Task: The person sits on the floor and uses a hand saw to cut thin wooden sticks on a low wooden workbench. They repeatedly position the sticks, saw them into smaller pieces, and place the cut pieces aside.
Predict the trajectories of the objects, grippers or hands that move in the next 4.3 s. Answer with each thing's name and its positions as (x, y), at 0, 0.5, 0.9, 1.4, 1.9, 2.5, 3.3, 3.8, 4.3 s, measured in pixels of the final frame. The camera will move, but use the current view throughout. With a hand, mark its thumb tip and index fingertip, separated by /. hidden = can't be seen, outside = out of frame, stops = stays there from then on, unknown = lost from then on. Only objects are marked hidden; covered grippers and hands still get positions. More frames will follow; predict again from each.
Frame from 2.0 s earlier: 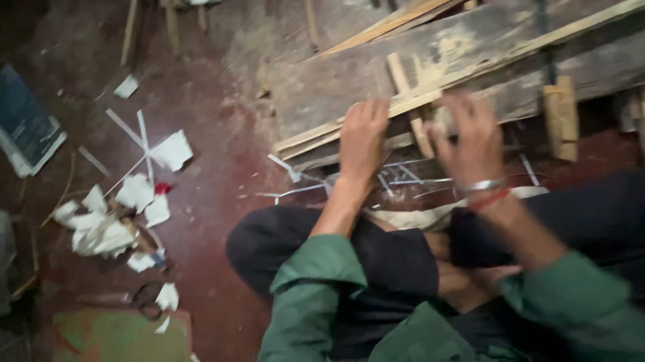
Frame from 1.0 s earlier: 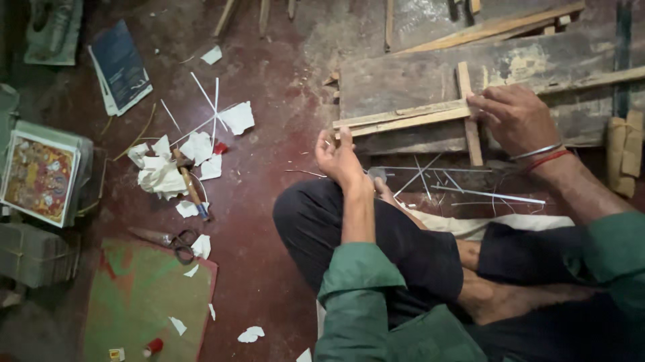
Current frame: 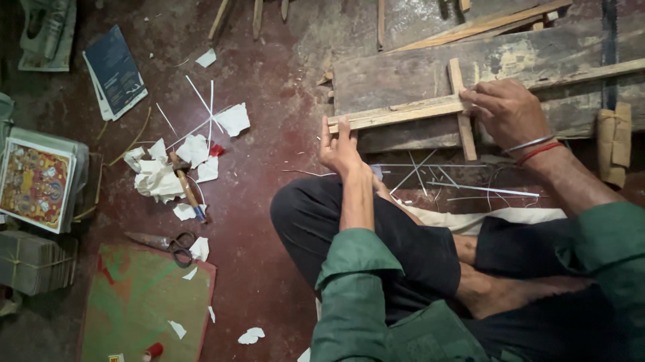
long thin wooden stick: (494, 93) (495, 93) (496, 93) (494, 92) (493, 92) (493, 93) (495, 94) (495, 97) (512, 95)
left hand: (345, 121)/(324, 115) (347, 120)/(325, 114) (344, 118)/(323, 112) (346, 117)/(324, 112) (345, 121)/(324, 117) (347, 121)/(325, 116) (346, 122)/(326, 116) (344, 122)/(325, 118) (413, 129)/(407, 92)
right hand: (472, 120)/(464, 105) (467, 105)/(461, 91) (470, 113)/(464, 97) (466, 111)/(461, 96) (468, 110)/(462, 96) (466, 110)/(461, 96) (467, 113)/(462, 98) (471, 108)/(464, 95) (478, 121)/(470, 107)

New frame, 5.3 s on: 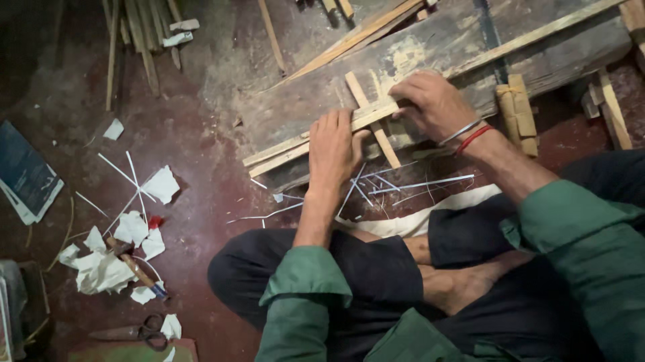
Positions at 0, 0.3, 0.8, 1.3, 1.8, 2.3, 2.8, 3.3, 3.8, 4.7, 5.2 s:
hand saw with wrapped handle: (501, 72) (501, 72) (498, 70) (482, 154) (413, 102) (395, 95) (399, 100) (409, 114) (469, 206) (501, 171) (414, 129)
long thin wooden stick: (438, 78) (438, 81) (434, 83) (426, 81) (423, 81) (419, 85) (414, 87) (417, 85) (428, 78) (409, 92) (409, 92)
medium-length wooden stick: (324, 140) (324, 144) (323, 147) (325, 151) (326, 149) (326, 149) (328, 149) (329, 149) (330, 152) (288, 153) (270, 141)
left hand: (361, 134)/(354, 109) (371, 128)/(366, 105) (369, 132)/(365, 109) (368, 132)/(363, 108) (369, 131)/(366, 110) (367, 133)/(366, 111) (367, 132)/(365, 105) (373, 132)/(368, 107) (372, 132)/(368, 108) (319, 127)/(317, 114) (310, 114)/(303, 102)
right hand: (402, 116)/(398, 97) (403, 119)/(397, 94) (498, 126)/(522, 89) (486, 214)/(505, 194) (431, 153)/(435, 142) (411, 138)/(418, 131) (410, 139)/(418, 134) (419, 152)/(425, 147) (465, 218)/(466, 212) (491, 230)/(482, 233) (403, 186)/(422, 170)

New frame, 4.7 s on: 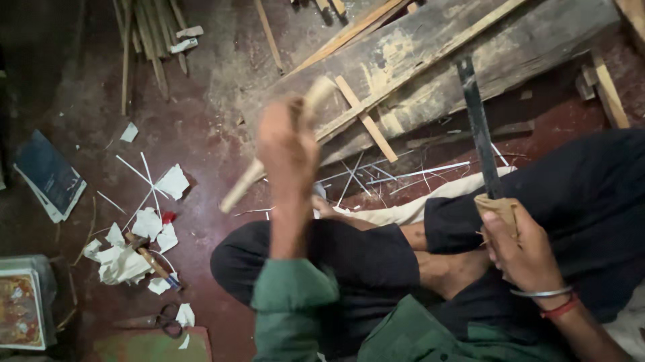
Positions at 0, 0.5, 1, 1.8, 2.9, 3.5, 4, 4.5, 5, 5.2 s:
hand saw with wrapped handle: (485, 156) (401, 118) (397, 102) (374, 101) (358, 91) (358, 88) (364, 90) (373, 114) (373, 110) (385, 134)
long thin wooden stick: (405, 77) (405, 77) (387, 93) (389, 89) (399, 86) (402, 86) (403, 84) (402, 86) (393, 88) (398, 85)
medium-length wooden stick: (277, 146) (267, 135) (269, 129) stops
short wooden stick: (367, 119) (367, 119) (349, 108) (336, 107) (314, 108) stops
left hand: (306, 120)/(302, 107) (303, 108)/(296, 96) (346, 119)/(340, 110) (339, 126)/(333, 118) (348, 107)/(336, 117) (353, 107)/(339, 121) (356, 102)/(343, 115) (359, 103)/(342, 110) (357, 102)/(344, 117) (357, 101)/(340, 112)
right hand: (480, 217)/(474, 220) (394, 174)/(413, 158) (370, 149)/(385, 138) (364, 154)/(374, 140) (370, 132)/(381, 122) (368, 116)/(378, 111) (370, 129)/(381, 125) (381, 133)/(391, 130) (382, 147)/(393, 143) (394, 163)/(404, 158)

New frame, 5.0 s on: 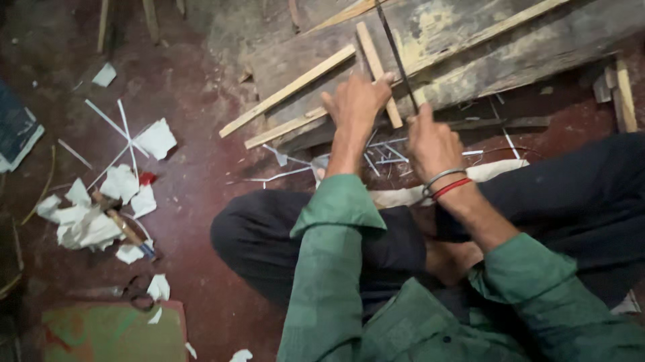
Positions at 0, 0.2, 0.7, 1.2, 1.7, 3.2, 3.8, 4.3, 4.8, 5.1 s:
hand saw with wrapped handle: (407, 85) (417, 113) (443, 85) (406, 64) (406, 58) (406, 55) (418, 86) (430, 125) (410, 53) (404, 54)
left hand: (389, 75)/(368, 89) (388, 72)/(364, 83) (392, 74)/(363, 79) (397, 72)/(355, 64) (396, 72)/(358, 71) (371, 37)/(352, 16) (372, 38)/(356, 20) stops
right hand: (411, 127)/(422, 124) (423, 146)/(433, 141) (446, 149)/(453, 128) (416, 107)/(430, 98) (415, 97)/(428, 92) (412, 97)/(424, 89) (422, 125)/(426, 117) (434, 161)/(437, 153) (423, 99)/(432, 95) (408, 89)/(419, 85)

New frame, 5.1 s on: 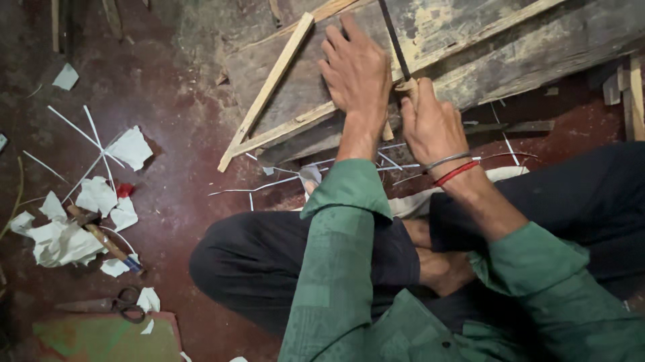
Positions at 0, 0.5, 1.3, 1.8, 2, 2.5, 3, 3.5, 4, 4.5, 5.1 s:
hand saw with wrapped handle: (399, 55) (437, 163) (397, 51) (478, 157) (413, 63) (404, 58) (405, 53) (404, 55) (429, 145) (409, 54) (405, 56)
right hand: (404, 95)/(416, 90) (442, 207)/(445, 196) (402, 100)/(413, 94) (464, 203)/(462, 185) (422, 118)/(426, 108) (408, 98)/(419, 92) (412, 99)/(422, 94) (407, 94)/(418, 89) (431, 182)/(434, 173) (417, 106)/(427, 100) (408, 104)/(418, 98)

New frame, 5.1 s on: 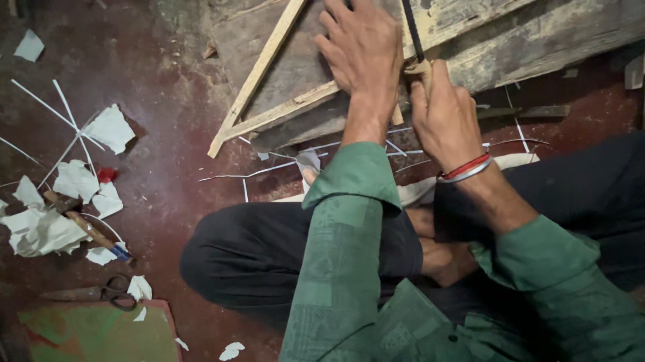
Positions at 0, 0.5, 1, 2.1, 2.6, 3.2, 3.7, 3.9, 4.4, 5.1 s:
hand saw with wrapped handle: (415, 36) (486, 165) (419, 42) (418, 45) (425, 83) (425, 90) (422, 98) (421, 90) (417, 56) (424, 82)
long thin wooden stick: (431, 40) (436, 45) (432, 43) (431, 47) (432, 46) (444, 53) (450, 53) (446, 47) (441, 58) (437, 48)
left hand: (373, 8)/(357, 1) (370, 11)/outside (372, 9)/outside (372, 10)/(357, 6) (370, 9)/outside (371, 11)/outside (348, 55)/(341, 81) (349, 53)/(342, 82) (354, 58)/(349, 83) (352, 50)/(343, 68)
right hand: (416, 89)/(428, 82) (471, 209)/(469, 197) (417, 92)/(429, 87) (418, 91)/(431, 85) (423, 114)/(427, 103) (434, 134)/(442, 129) (432, 135)/(421, 141) (446, 138)/(441, 128) (433, 97)/(431, 102) (440, 117)/(437, 121)

